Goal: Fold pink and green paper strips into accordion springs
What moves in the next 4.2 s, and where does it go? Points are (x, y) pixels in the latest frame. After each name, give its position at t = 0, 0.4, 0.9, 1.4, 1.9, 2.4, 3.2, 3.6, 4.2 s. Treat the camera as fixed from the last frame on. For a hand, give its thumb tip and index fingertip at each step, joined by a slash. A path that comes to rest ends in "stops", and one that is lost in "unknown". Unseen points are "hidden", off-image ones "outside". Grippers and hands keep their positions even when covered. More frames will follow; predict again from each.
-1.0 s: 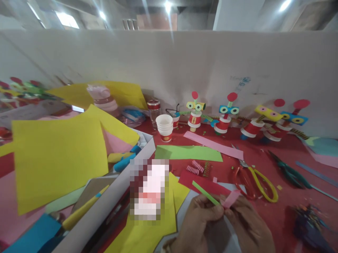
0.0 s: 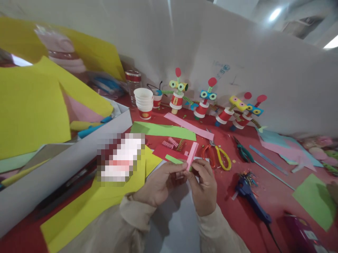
joined pink and green paper strips: (187, 164) (188, 164) (187, 163) (186, 170) (187, 168) (188, 175) (184, 162) (185, 162) (188, 164)
left hand: (187, 163)/(185, 168) (189, 166)/(186, 170) (189, 165)/(187, 164) (189, 176)/(189, 175) (190, 173)/(186, 167) (193, 182)/(187, 172) (186, 164)/(183, 165) (190, 166)/(189, 164) (185, 169)/(183, 172)
right hand: (188, 171)/(186, 168) (190, 171)/(188, 166) (189, 172)/(189, 168) (196, 162)/(193, 171) (189, 170)/(188, 172) (203, 164)/(202, 170) (188, 169)/(187, 164) (189, 169)/(188, 165) (190, 167)/(189, 166)

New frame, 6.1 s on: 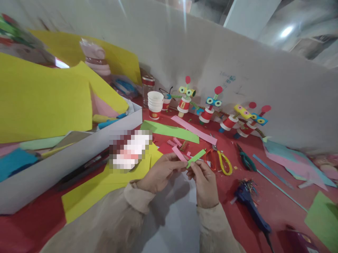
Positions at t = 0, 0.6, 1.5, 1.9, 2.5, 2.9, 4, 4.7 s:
right hand: (193, 163)/(189, 167) (187, 167)/(187, 165) (188, 169)/(187, 160) (188, 169)/(189, 171) (186, 168)/(188, 163) (188, 166)/(187, 162) (193, 163)/(188, 167) (193, 163)/(191, 163)

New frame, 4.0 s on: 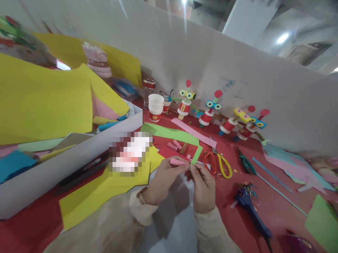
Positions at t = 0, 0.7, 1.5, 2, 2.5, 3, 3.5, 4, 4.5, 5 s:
left hand: (191, 166)/(190, 171) (193, 170)/(192, 169) (191, 166)/(189, 165) (189, 162)/(188, 160) (192, 171)/(195, 164) (193, 168)/(195, 164) (194, 165)/(194, 167) (192, 164)/(193, 164) (191, 163)/(192, 165) (190, 162)/(188, 163)
right hand: (193, 166)/(189, 170) (193, 166)/(191, 166) (189, 170)/(187, 165) (191, 166)/(189, 162) (190, 172)/(189, 165) (191, 169)/(191, 169) (188, 171)/(188, 169) (186, 171)/(186, 168) (190, 169)/(189, 166) (197, 166)/(193, 162)

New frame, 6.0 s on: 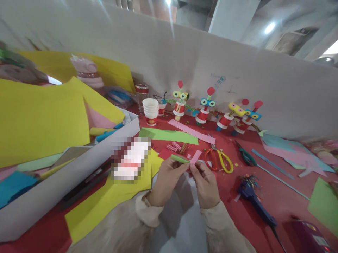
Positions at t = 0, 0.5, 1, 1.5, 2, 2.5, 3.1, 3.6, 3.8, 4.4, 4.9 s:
left hand: (190, 163)/(190, 164) (192, 167)/(192, 165) (196, 170)/(197, 165) (190, 171)/(194, 168) (190, 169)/(195, 171) (191, 170)/(198, 172) (195, 172)/(198, 165) (193, 166)/(195, 164) (191, 166)/(195, 166) (193, 167)/(194, 164) (191, 168)/(189, 165)
right hand: (192, 165)/(189, 164) (191, 166)/(190, 167) (194, 167)/(194, 172) (193, 167)/(196, 163) (193, 169)/(197, 164) (194, 169)/(201, 167) (196, 167)/(198, 163) (195, 166)/(196, 164) (194, 167)/(196, 166) (194, 166)/(193, 164) (192, 167)/(193, 167)

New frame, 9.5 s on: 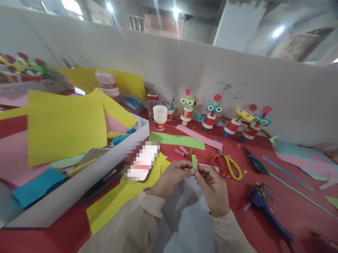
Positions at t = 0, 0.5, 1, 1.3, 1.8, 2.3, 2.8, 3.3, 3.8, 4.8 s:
left hand: (198, 172)/(200, 169) (197, 170)/(196, 169) (192, 158)/(196, 162) (199, 173)/(199, 166) (201, 171)/(201, 170) (199, 168)/(199, 169) (199, 167)/(197, 168) (201, 171)/(196, 174) (196, 168)/(194, 169) (197, 171)/(195, 168)
right hand: (196, 173)/(196, 169) (195, 173)/(195, 168) (203, 169)/(202, 166) (202, 169)/(201, 167) (200, 170)/(201, 168) (198, 173)/(198, 166) (203, 169)/(200, 168) (200, 169)/(197, 172) (195, 174)/(195, 167) (197, 175)/(196, 171)

